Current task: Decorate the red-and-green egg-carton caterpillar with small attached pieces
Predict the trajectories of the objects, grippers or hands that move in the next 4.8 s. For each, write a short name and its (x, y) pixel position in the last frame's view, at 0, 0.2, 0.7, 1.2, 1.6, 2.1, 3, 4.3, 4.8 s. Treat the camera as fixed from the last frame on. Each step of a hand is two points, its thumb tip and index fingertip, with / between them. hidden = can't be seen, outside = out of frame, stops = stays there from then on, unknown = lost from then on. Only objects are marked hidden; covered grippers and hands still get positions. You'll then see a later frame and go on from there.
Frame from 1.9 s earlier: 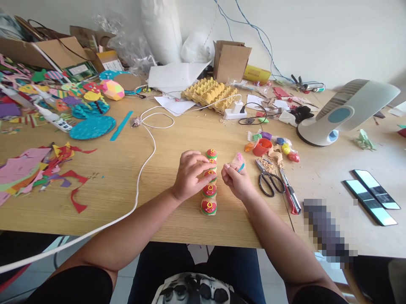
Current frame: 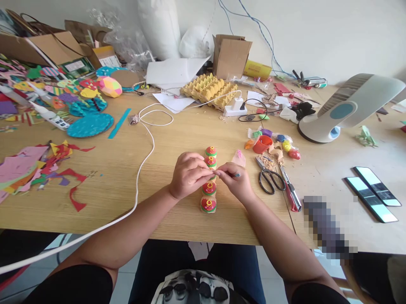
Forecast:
thin blue sculpting tool: (236, 175) (240, 168) (240, 164) stops
left hand: (214, 174)/(213, 173) (210, 168)/(209, 168) (209, 166)/(213, 165) (212, 169)/(212, 168) (213, 171)/(214, 170) (210, 169)/(211, 170) (212, 169)/(213, 168) (209, 162)/(212, 162) (211, 165)/(211, 164)
right hand: (214, 170)/(216, 175) (222, 162)/(222, 170) (223, 163)/(222, 166) (219, 167)/(219, 165) (216, 169)/(215, 172) (220, 166)/(219, 169) (222, 161)/(224, 171) (226, 158)/(225, 168) (224, 160)/(225, 171)

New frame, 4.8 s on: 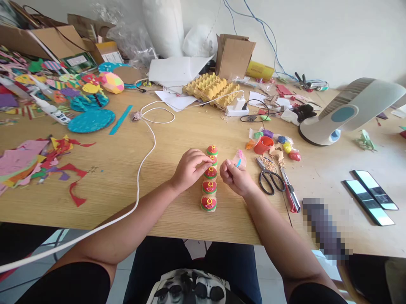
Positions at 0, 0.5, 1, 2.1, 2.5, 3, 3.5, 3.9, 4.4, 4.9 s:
thin blue sculpting tool: (239, 164) (236, 167) (231, 171) (237, 165) (238, 164) (242, 161) (240, 161) stops
left hand: (212, 164)/(213, 164) (215, 169)/(214, 167) (216, 171)/(217, 170) (208, 159)/(213, 159) (209, 160)/(210, 161) (204, 155)/(205, 163) (205, 155)/(207, 158) (210, 159)/(207, 161) stops
right hand: (225, 160)/(226, 171) (222, 162)/(219, 173) (217, 166)/(218, 177) (223, 162)/(222, 169) (225, 163)/(227, 169) (231, 154)/(232, 167) (227, 158)/(225, 165) stops

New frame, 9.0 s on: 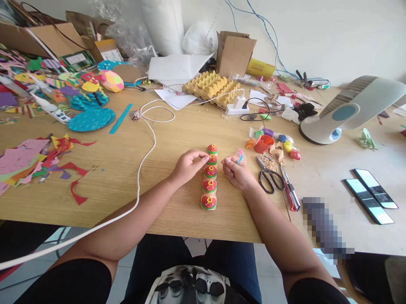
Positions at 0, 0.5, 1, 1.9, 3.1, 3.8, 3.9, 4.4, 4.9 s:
thin blue sculpting tool: (240, 160) (243, 159) (236, 160) (231, 163) (235, 161) (240, 159) (242, 159) (246, 158) (245, 158)
right hand: (226, 159)/(225, 164) (228, 159)/(230, 163) (225, 157)/(225, 164) (221, 161)/(220, 165) (220, 159)/(226, 166) (226, 159)/(227, 156) (228, 158)/(228, 157) (233, 156)/(234, 160) (232, 159)/(233, 162)

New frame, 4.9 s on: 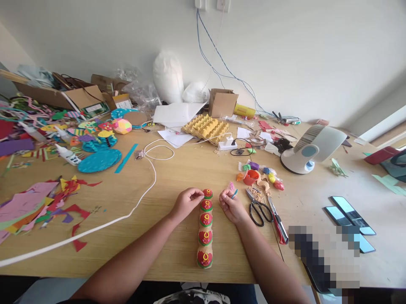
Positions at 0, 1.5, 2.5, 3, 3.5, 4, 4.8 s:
thin blue sculpting tool: (234, 193) (225, 193) stops
left hand: (203, 196)/(203, 196) (204, 194)/(204, 194) (205, 195)/(206, 196) (205, 196)/(205, 195) (204, 194)/(206, 190) (206, 194)/(206, 194) (201, 187)/(198, 186)
right hand: (223, 195)/(224, 197) (211, 193)/(214, 194) (210, 196)/(212, 197) (211, 194)/(213, 196) (211, 196)/(212, 196) (213, 192)/(213, 196) (213, 192)/(214, 195)

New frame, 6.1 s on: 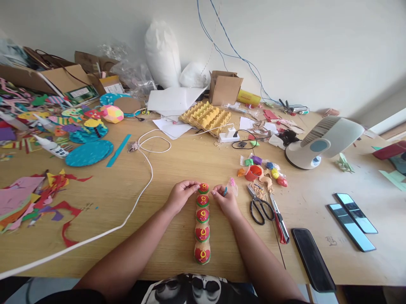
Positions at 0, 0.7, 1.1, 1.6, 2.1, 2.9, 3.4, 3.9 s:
left hand: (200, 185)/(199, 184) (199, 185)/(197, 187) (198, 184)/(198, 185) (201, 188)/(203, 188) (201, 188)/(202, 189) (201, 188)/(202, 188) (203, 192)/(202, 192) (204, 194)/(203, 194)

